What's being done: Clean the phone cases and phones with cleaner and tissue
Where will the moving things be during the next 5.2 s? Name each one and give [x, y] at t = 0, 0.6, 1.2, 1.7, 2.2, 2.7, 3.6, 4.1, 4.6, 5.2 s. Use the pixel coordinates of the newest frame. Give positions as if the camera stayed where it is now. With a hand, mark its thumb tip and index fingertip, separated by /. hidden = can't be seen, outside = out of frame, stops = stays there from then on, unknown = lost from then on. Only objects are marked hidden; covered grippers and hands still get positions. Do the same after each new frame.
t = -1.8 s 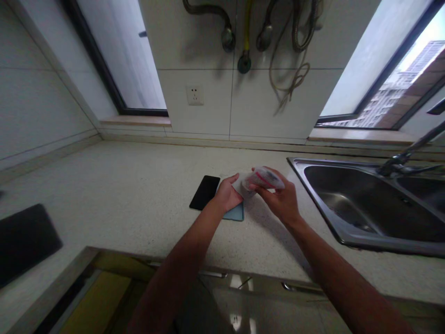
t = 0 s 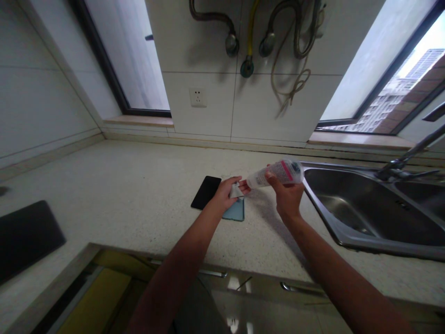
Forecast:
clear cleaner bottle with pink label: [275, 174] [259, 180] [291, 172] [285, 176] stops
white tissue: [236, 188] [238, 192] [234, 187] [235, 186] [243, 190] [248, 188] [249, 190] [249, 190] [254, 180] [242, 183]
light blue cartoon phone case: [235, 209] [235, 209] [235, 209] [235, 209] [235, 209] [235, 209] [242, 203] [240, 201] [241, 203] [242, 205]
left hand: [242, 179]/[242, 177] [243, 180]/[241, 180] [245, 176]/[238, 178] [234, 173]/[234, 175] [248, 178]/[249, 175] [227, 181]/[227, 182] [246, 181]/[245, 184] [245, 175]/[250, 182] unknown
right hand: [268, 174]/[272, 168] [250, 184]/[255, 174] [280, 171]/[287, 170] [283, 171]/[297, 163] [246, 184]/[244, 185] [255, 181]/[254, 181] [251, 183]/[249, 184] [250, 182]/[249, 183] [253, 182]/[254, 187] [237, 202]/[228, 194]

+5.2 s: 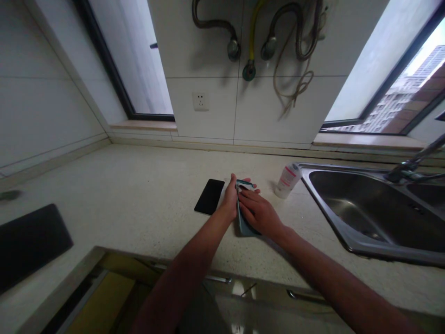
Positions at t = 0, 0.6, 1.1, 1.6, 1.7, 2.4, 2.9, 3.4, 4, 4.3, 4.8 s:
white tissue: [245, 186] [242, 193] [246, 188] [238, 225] [240, 223] [244, 194] [246, 192] [243, 194] [236, 224] [238, 227] [246, 218]
light blue cartoon phone case: [246, 210] [246, 210] [250, 214] [243, 201] [242, 201] [243, 210] [247, 217] [246, 217] [239, 202] stops
left hand: [234, 174]/[250, 180] [235, 174]/[252, 179] [243, 176]/[260, 183] [229, 174]/[244, 178] [229, 175]/[244, 179] [234, 178]/[249, 182] [246, 181]/[252, 192] [243, 181]/[252, 189] [230, 177]/[246, 181] stops
right hand: [241, 206]/[231, 198] [242, 201]/[236, 194] [248, 194]/[241, 192] [243, 227]/[244, 234] [247, 227]/[250, 233] [253, 203]/[253, 207] [252, 191]/[247, 191] [248, 197]/[239, 195] [239, 221]/[233, 223] [241, 226]/[238, 229] [249, 210]/[249, 213]

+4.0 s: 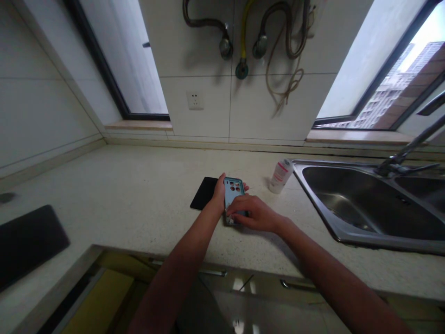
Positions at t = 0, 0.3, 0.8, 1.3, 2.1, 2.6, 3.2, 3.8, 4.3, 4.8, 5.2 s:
white tissue: [230, 219] [233, 222] [241, 213] [240, 192] [236, 194] [242, 188] [239, 201] [234, 220] [237, 205] [243, 194] [247, 199]
light blue cartoon phone case: [234, 199] [234, 199] [235, 201] [237, 206] [237, 205] [238, 208] [240, 211] [231, 198] [232, 200] [234, 206] [232, 205]
right hand: [233, 216]/[227, 218] [235, 220]/[232, 224] [243, 206]/[244, 208] [253, 184]/[251, 187] [239, 198]/[233, 196] [245, 191]/[239, 190] [240, 196]/[231, 192] [236, 219]/[230, 224] [240, 205]/[236, 206] [245, 190]/[243, 192] [249, 185]/[247, 187]

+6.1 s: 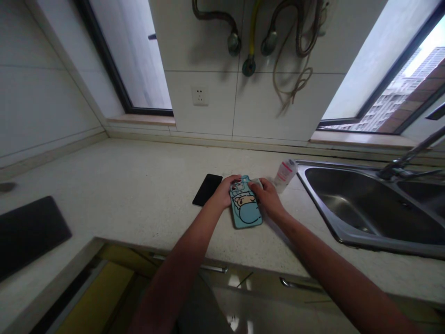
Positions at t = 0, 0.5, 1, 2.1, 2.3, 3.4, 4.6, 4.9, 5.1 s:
white tissue: [258, 184] [262, 183] [249, 186] [236, 185] [233, 197] [240, 194] [259, 185] [256, 189] [248, 179]
light blue cartoon phone case: [245, 202] [243, 200] [243, 200] [239, 194] [238, 191] [237, 195] [241, 199] [240, 206] [240, 208]
left hand: [242, 178]/[241, 180] [247, 184]/[248, 179] [238, 172]/[250, 177] [230, 169]/[248, 177] [229, 169]/[247, 177] [226, 168]/[244, 173] [234, 171]/[250, 177] [242, 172]/[256, 185] [242, 172]/[256, 186]
right hand: [249, 182]/[251, 186] [256, 179]/[255, 181] [248, 187]/[243, 182] [237, 207]/[225, 205] [236, 210]/[224, 211] [240, 196]/[236, 196] [260, 179]/[264, 184] [251, 182]/[251, 183] [248, 186]/[245, 185]

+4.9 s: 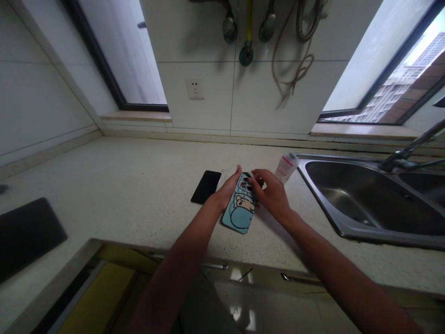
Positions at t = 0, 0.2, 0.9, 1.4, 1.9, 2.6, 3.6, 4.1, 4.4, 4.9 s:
white tissue: [256, 185] [248, 175] [228, 190] [228, 197] [245, 175] [252, 174] [240, 180] [243, 186] [257, 202] [264, 205]
light blue cartoon phone case: [241, 203] [240, 205] [233, 184] [231, 183] [236, 190] [244, 193] [239, 195] [235, 186] [234, 182] [241, 180]
left hand: [242, 168]/[257, 181] [242, 168]/[257, 182] [217, 163]/[240, 169] [215, 163]/[238, 165] [221, 164]/[243, 165] [226, 163]/[251, 170] [229, 163]/[247, 178] [233, 161]/[244, 171] [242, 164]/[245, 171] [248, 169]/[244, 164]
right hand: [251, 178]/[252, 179] [248, 182]/[245, 181] [232, 211]/[230, 212] [239, 206]/[242, 210] [246, 182]/[247, 179] [253, 175]/[249, 173] [244, 183]/[239, 180] [249, 180]/[245, 179] [248, 177]/[242, 179] [252, 176]/[249, 181]

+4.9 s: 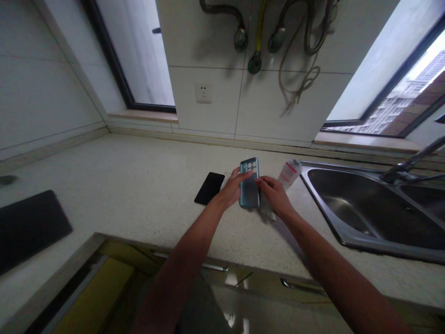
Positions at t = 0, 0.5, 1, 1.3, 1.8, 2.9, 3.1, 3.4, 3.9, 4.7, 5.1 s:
white tissue: [266, 209] [279, 210] [275, 209] [274, 209] [268, 209] [263, 173] [243, 184] [236, 192] [236, 194] [249, 174] [235, 175]
light blue cartoon phone case: [249, 183] [253, 189] [257, 199] stops
black smartphone: [209, 188] [209, 188] [216, 188] [215, 190] [218, 176] [246, 194] [251, 197] [239, 187] [230, 186] [237, 198] [237, 199]
left hand: [253, 173]/[249, 168] [233, 182]/[231, 172] [221, 186]/[208, 176] [223, 186]/[210, 176] [206, 163]/[221, 166] [234, 171]/[249, 179] [234, 171]/[253, 181] [222, 169]/[245, 176] [215, 169]/[238, 172] [228, 171]/[250, 179] [230, 171]/[252, 182]
right hand: [256, 180]/[252, 184] [263, 186]/[263, 193] [263, 190]/[262, 191] [259, 187]/[257, 189] [253, 186]/[251, 191] [265, 179]/[261, 165] [241, 197]/[229, 186] [232, 213]/[220, 205] [240, 209]/[236, 212] [251, 182]/[248, 173] [244, 177]/[235, 173]

